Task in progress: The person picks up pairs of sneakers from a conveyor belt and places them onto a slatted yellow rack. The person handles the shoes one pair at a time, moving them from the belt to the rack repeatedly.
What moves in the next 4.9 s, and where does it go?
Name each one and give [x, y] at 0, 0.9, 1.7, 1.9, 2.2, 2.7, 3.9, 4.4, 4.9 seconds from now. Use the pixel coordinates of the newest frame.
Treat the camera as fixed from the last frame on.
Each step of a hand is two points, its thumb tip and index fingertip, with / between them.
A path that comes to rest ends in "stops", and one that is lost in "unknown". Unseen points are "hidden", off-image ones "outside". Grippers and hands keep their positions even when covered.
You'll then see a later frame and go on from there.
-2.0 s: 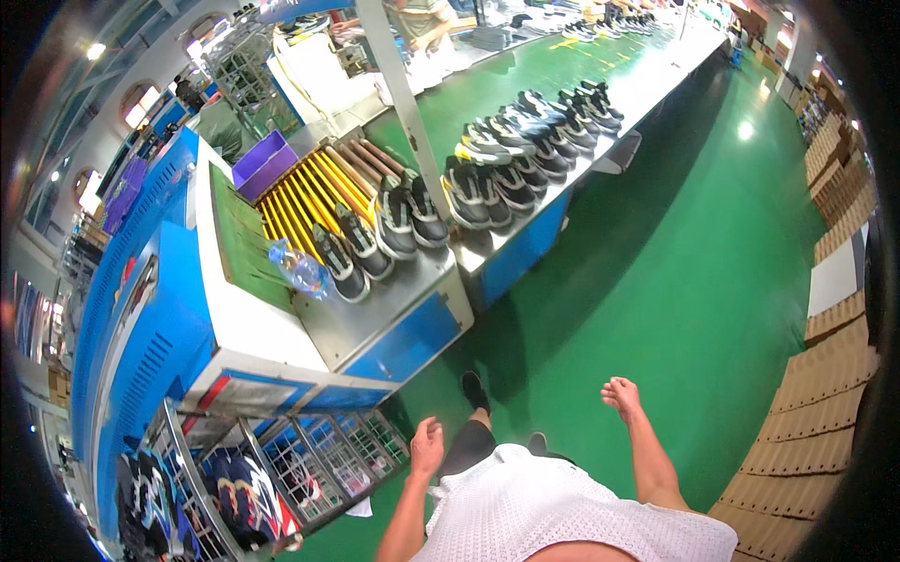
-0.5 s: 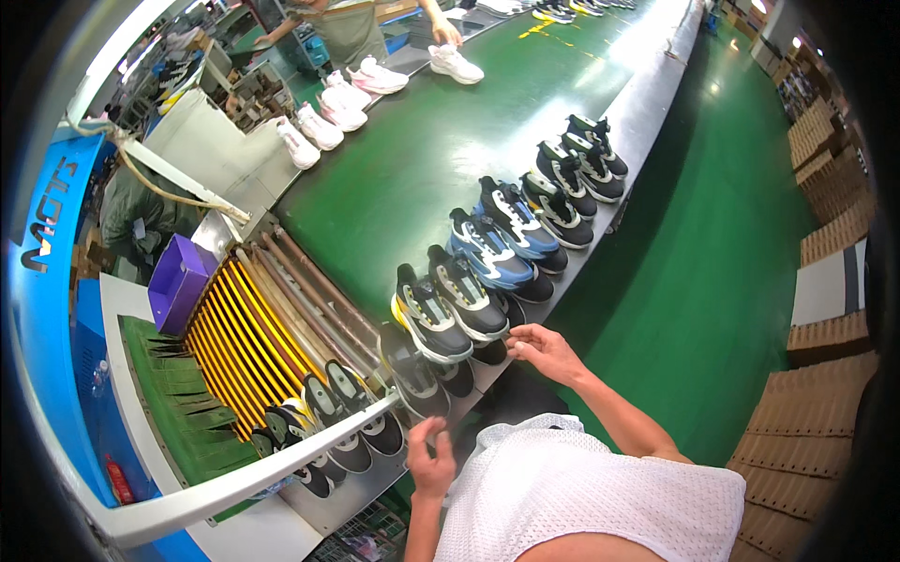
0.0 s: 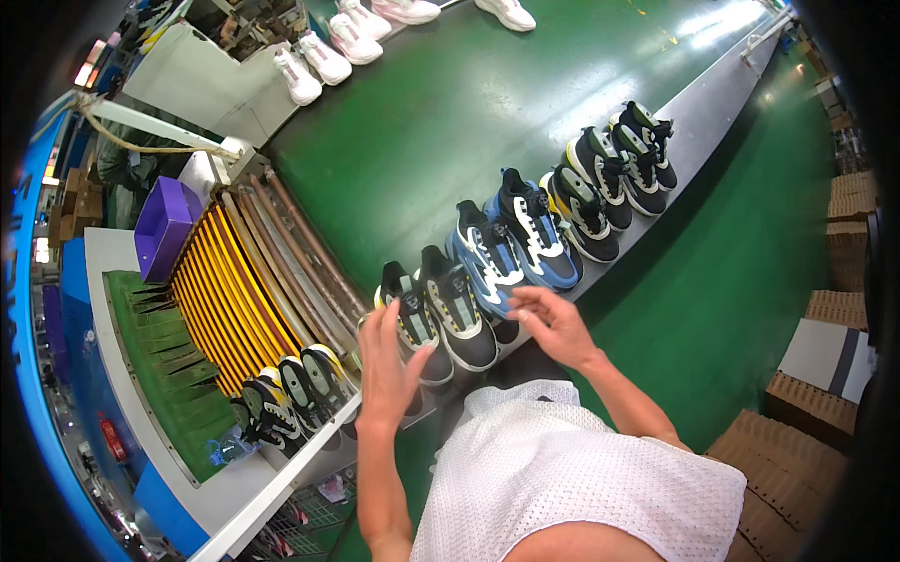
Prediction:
pair of black sneakers with yellow heels: [439, 316] [431, 296] [598, 257] [667, 197] [725, 123] [637, 48] outside stops
left hand: [426, 351]/[398, 306] [404, 325]/[412, 305] [551, 311]/[584, 269] [637, 238]/[663, 201] [700, 162]/[713, 145] [608, 45]/[614, 35] [541, 90]/[539, 62] [503, 298]/[478, 275] [499, 289]/[480, 274]
right hand: [520, 317]/[515, 296] [598, 259]/[593, 245] [636, 292]/[591, 264] [701, 235]/[665, 220] [727, 207]/[715, 202] [667, 143]/[675, 130] [673, 143]/[678, 130] [680, 132]/[669, 124] [546, 242]/[539, 210]

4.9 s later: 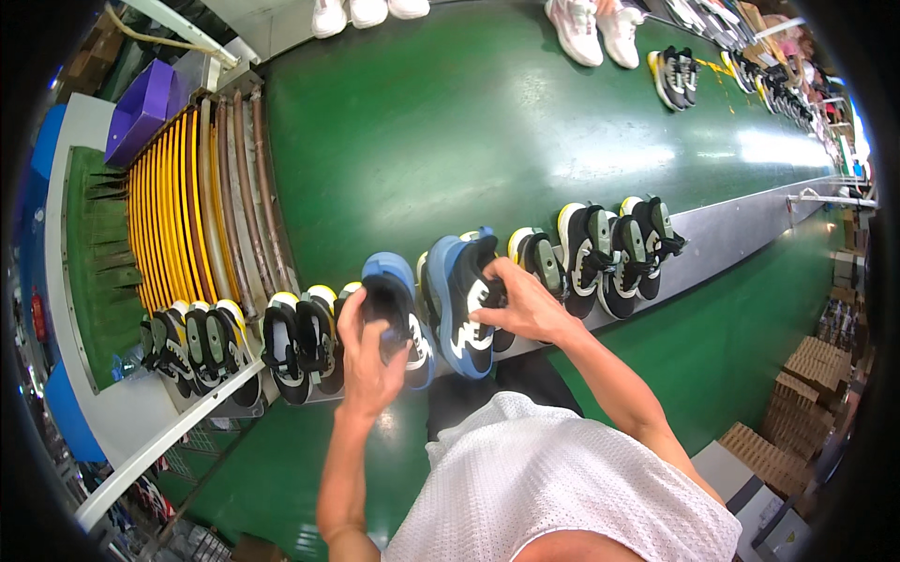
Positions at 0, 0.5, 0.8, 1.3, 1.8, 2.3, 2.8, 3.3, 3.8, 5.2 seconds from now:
pair of blue and black sneakers: [429, 309] [453, 317] [526, 297] [676, 130] [603, 135] [600, 140] [658, 124] [676, 115] stops
pair of black sneakers with grey insoles: [368, 324] [368, 324] [368, 324] [368, 324] [368, 324] [368, 324] [368, 324] [368, 324] [373, 335] [460, 127]
pair of black sneakers with grey insoles: [302, 341] [302, 341] [302, 341] [302, 341] [302, 341] [302, 341] [302, 341] [302, 341] [300, 341] [297, 287]
left hand: [407, 342]/[391, 324] [438, 370]/[430, 360] [498, 357]/[492, 340] [641, 162]/[650, 128] [590, 166]/[581, 129] [594, 290]/[584, 260] [577, 330]/[561, 302] [496, 382]/[474, 366] [305, 391]/[292, 366] [291, 312]/[274, 298]
right hand: [477, 316]/[490, 276] [506, 342]/[506, 306] [570, 331]/[573, 281] [689, 170]/[698, 127] [607, 134]/[607, 112] [611, 134]/[596, 124] [676, 114]/[662, 102] [609, 175]/[596, 150] [412, 340]/[377, 317] [476, 156]/[456, 137]

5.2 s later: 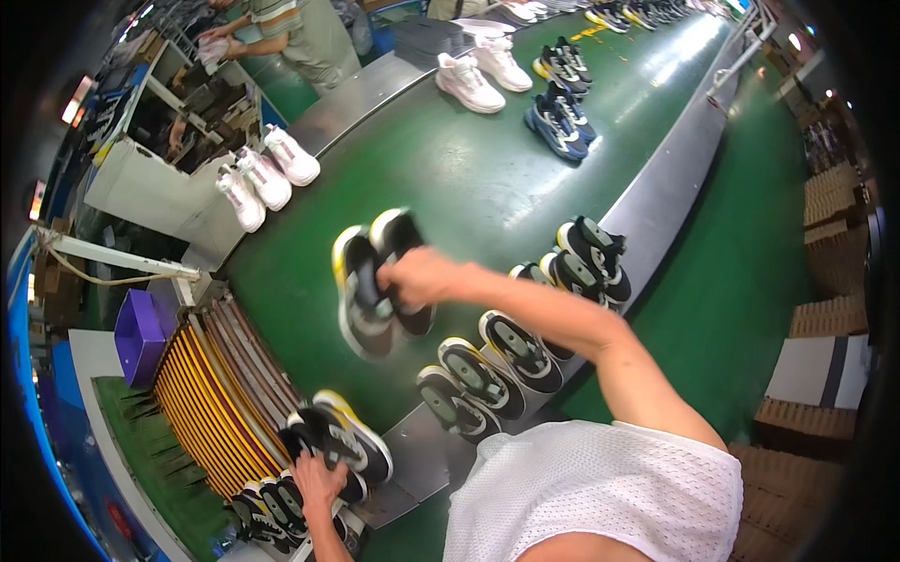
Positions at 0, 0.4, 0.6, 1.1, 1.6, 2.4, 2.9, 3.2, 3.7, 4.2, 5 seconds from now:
pair of black sneakers with grey insoles: [382, 281] [482, 190] [471, 159] [422, 138] [463, 102] stops
pair of black sneakers with grey insoles: [337, 444] [359, 281] [381, 186] [368, 144] [380, 162] stops
left hand: [342, 465]/[325, 459] [362, 307]/[344, 300] [384, 201]/[369, 200] [379, 143]/[366, 121] [402, 444]/[381, 432] [395, 528]/[376, 519] [400, 533]/[380, 529] [412, 527]/[392, 524] [397, 513]/[377, 506] [409, 484]/[393, 464] [481, 405]/[434, 389]
right hand: [407, 295]/[386, 288] [483, 187]/[475, 183] [471, 145]/[462, 141] [451, 111]/[431, 99] [512, 273]/[497, 255] [459, 448]/[454, 426] [428, 471]/[421, 452] [438, 462]/[428, 441] [450, 413]/[443, 398] [499, 394]/[513, 363] [484, 385]/[497, 360]

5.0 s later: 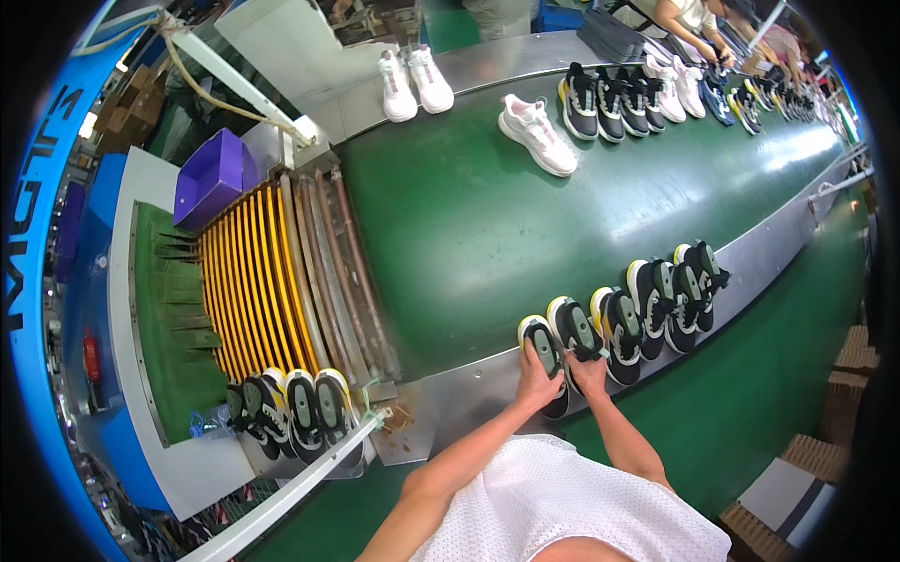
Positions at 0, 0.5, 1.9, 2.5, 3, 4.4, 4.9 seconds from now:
pair of black sneakers with green insoles: [561, 351] [556, 353] [359, 203] stops
left hand: [561, 371]/[523, 339] [527, 378]/[503, 356] [410, 293]/[392, 285] [475, 416]/[469, 396] [486, 416]/[481, 396] [445, 439]/[435, 425] [442, 444]/[431, 432]
right hand: [566, 355]/[585, 336] [571, 348]/[580, 343] [484, 311]/[492, 292] [642, 292]/[668, 278] [636, 316]/[650, 294] [638, 318]/[646, 299] [641, 313]/[662, 288]

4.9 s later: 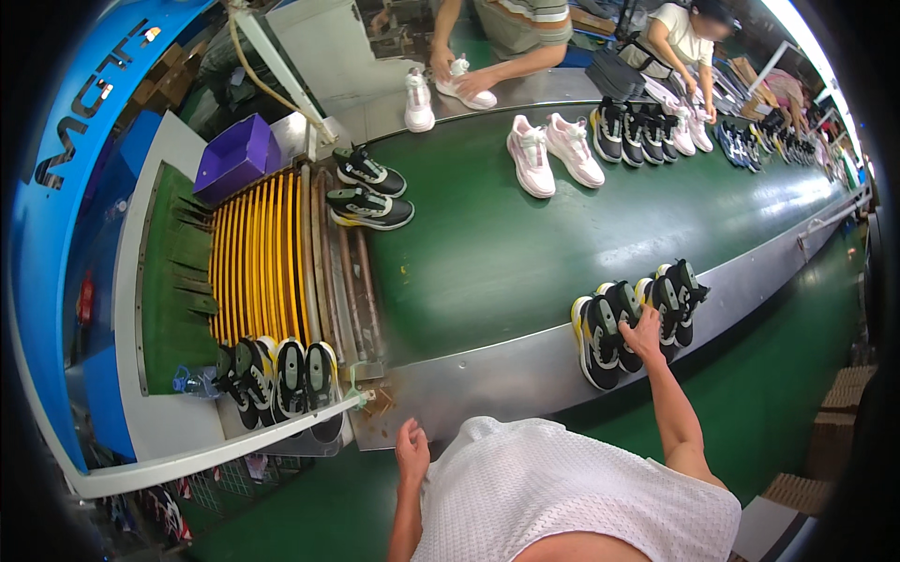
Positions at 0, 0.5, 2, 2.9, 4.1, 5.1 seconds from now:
left hand: [421, 432]/[412, 419] [414, 440]/[405, 429] [228, 443]/[199, 438] [226, 427]/[223, 427] [220, 422]/[210, 421] [222, 427]/[227, 424]
right hand: [623, 324]/[644, 303] [628, 321]/[641, 306] [643, 314]/[654, 319] [635, 317]/[648, 317] stops

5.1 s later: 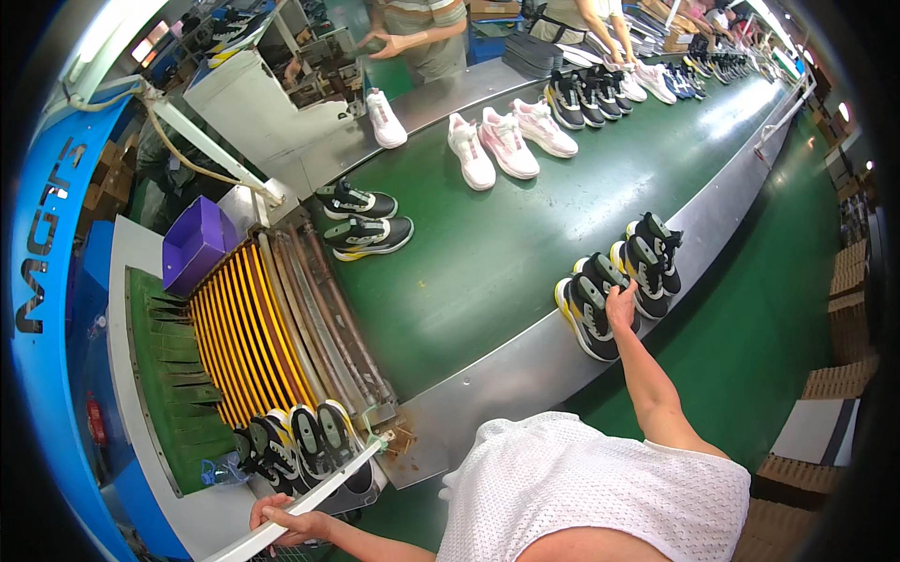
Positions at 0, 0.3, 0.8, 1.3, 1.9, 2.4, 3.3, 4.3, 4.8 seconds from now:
pair of black sneakers with green insoles: [595, 306] [593, 306] [595, 308] [593, 307] [594, 307] [593, 308] [585, 309] [298, 266] [317, 251]
left hand: [261, 509]/[264, 505] [261, 509]/[264, 506] [265, 509]/[264, 505] [264, 508]/[263, 504] [266, 509]/[267, 506] [269, 506]/[269, 506] [277, 501]/[276, 500] [281, 531]/[278, 533] [268, 512]/[268, 509]
right hand: [616, 286]/[632, 278] [616, 286]/[630, 279] [617, 286]/[631, 277] [615, 286]/[630, 278] [615, 287]/[630, 277] [614, 288]/[629, 278] [607, 291]/[612, 277] [292, 261]/[295, 240] [532, 314]/[533, 309]

